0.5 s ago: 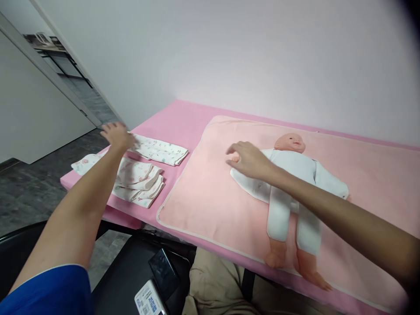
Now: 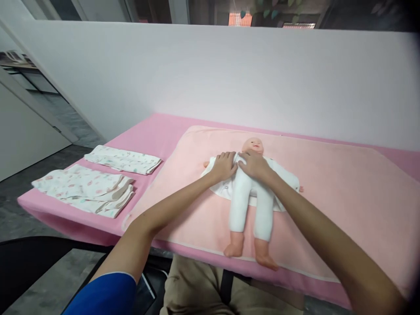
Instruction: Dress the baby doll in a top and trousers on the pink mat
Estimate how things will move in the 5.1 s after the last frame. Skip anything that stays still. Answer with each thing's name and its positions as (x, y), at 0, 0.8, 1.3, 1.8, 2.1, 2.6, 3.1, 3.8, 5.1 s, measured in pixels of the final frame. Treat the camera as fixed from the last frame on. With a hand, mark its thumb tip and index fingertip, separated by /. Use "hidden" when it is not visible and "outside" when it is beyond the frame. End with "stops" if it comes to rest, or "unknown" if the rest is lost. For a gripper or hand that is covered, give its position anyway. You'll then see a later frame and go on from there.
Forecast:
baby doll with white body: (253, 182) (264, 177) (269, 181) (261, 179) (259, 184) (255, 178) (252, 181) (252, 179) (392, 196)
white baby top with green print: (226, 186) (232, 179) (237, 178) (230, 180) (278, 195) (282, 193) (278, 191) (287, 185) (287, 185)
left hand: (236, 164)/(235, 156) (224, 156)/(228, 154) (223, 156)/(229, 157) (219, 145)/(213, 139) (269, 161)/(270, 153) (272, 173)/(272, 162) (264, 163)/(262, 154) (261, 162)/(261, 153) (348, 177)/(333, 172)
right hand: (239, 161)/(238, 154) (244, 159)/(248, 154) (257, 157)/(263, 153) (251, 158)/(252, 152) (273, 168)/(268, 162) (280, 175)/(275, 168) (280, 178)/(280, 172) (291, 181)/(288, 172) unknown

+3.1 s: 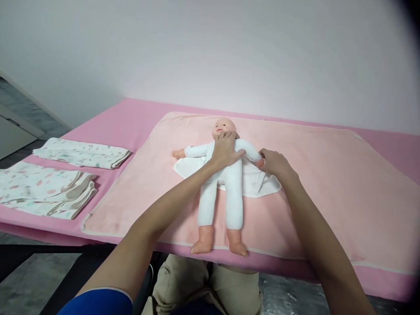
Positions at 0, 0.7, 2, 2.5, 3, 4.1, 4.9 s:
baby doll with white body: (226, 171) (225, 168) (361, 177) (359, 179) stops
white baby top with green print: (253, 179) (249, 174) (249, 174) (249, 174) (232, 173) (205, 209) (213, 211)
left hand: (242, 150)/(239, 141) (237, 150)/(238, 140) (324, 160)/(311, 156) (302, 208)/(299, 198) (185, 166)/(176, 167) (183, 223)/(181, 218) (193, 172)/(187, 169)

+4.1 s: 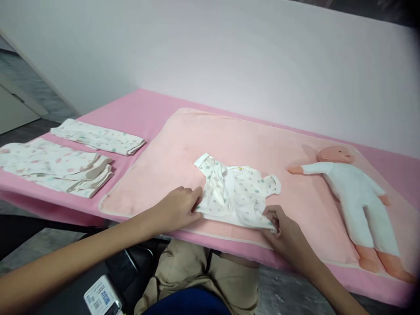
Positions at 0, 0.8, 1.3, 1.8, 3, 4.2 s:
white baby top with green print: (235, 194) (231, 200) (233, 200) (234, 198) (275, 184) (259, 162)
left hand: (195, 212)/(194, 206) (204, 167)/(197, 163) (224, 168)/(227, 164) (224, 161)/(217, 160) (238, 130)/(234, 129) (244, 114)/(232, 115)
right hand: (265, 226)/(264, 216) (239, 191)/(247, 200) (249, 177)/(248, 172) (228, 175)/(237, 185) (314, 142)/(313, 154) (292, 130)/(311, 148)

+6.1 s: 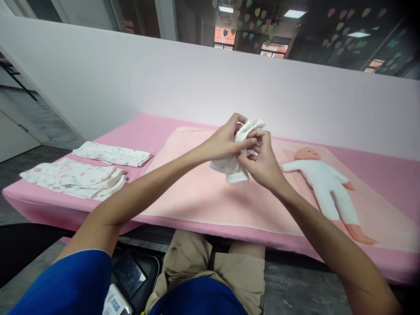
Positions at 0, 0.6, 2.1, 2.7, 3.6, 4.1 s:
white baby top with green print: (238, 154) (231, 160) (231, 172) (233, 168) (232, 164) (229, 171)
left hand: (260, 141)/(250, 128) (245, 138)/(256, 134) (245, 165)/(232, 140) (239, 154)/(233, 153) (235, 154)/(226, 140) (237, 161)/(231, 158)
right hand: (237, 150)/(249, 139) (245, 158)/(248, 155) (230, 154)/(233, 154) (231, 149)/(237, 148) (238, 152)/(234, 144) (234, 159)/(238, 156)

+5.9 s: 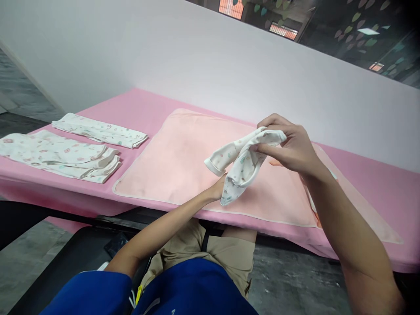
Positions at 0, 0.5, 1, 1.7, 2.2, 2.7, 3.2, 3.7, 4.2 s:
white baby top with green print: (243, 161) (251, 156) (259, 174) (251, 194) (257, 170) (259, 166) (252, 183) (256, 210) (248, 191)
left hand: (246, 181)/(246, 171) (223, 175)/(222, 175) (233, 160)/(227, 167) unknown
right hand: (252, 148)/(256, 144) (275, 145)/(281, 141) (289, 165)/(291, 159) (278, 186)/(282, 177) (274, 167)/(277, 157) (298, 155)/(300, 146) (307, 176)/(319, 164) (299, 198)/(305, 175) (278, 188)/(282, 175)

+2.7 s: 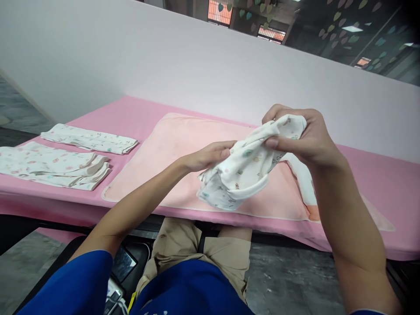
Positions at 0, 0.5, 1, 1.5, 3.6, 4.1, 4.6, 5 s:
white baby top with green print: (247, 164) (240, 181) (245, 208) (236, 189) (99, 142) (98, 137) stops
white baby top with pink print: (52, 165) (52, 165) (52, 165) (52, 165) (52, 165) (91, 139) (146, 102) (250, 160)
left hand: (232, 151)/(248, 154) (218, 172)/(244, 166) unknown
right hand: (262, 147)/(266, 140) (271, 167)/(283, 155) (259, 187)/(267, 166) (247, 180)/(253, 169) (164, 170)/(160, 166) (204, 249)/(197, 238) (219, 203)/(215, 188) (241, 160)/(253, 140)

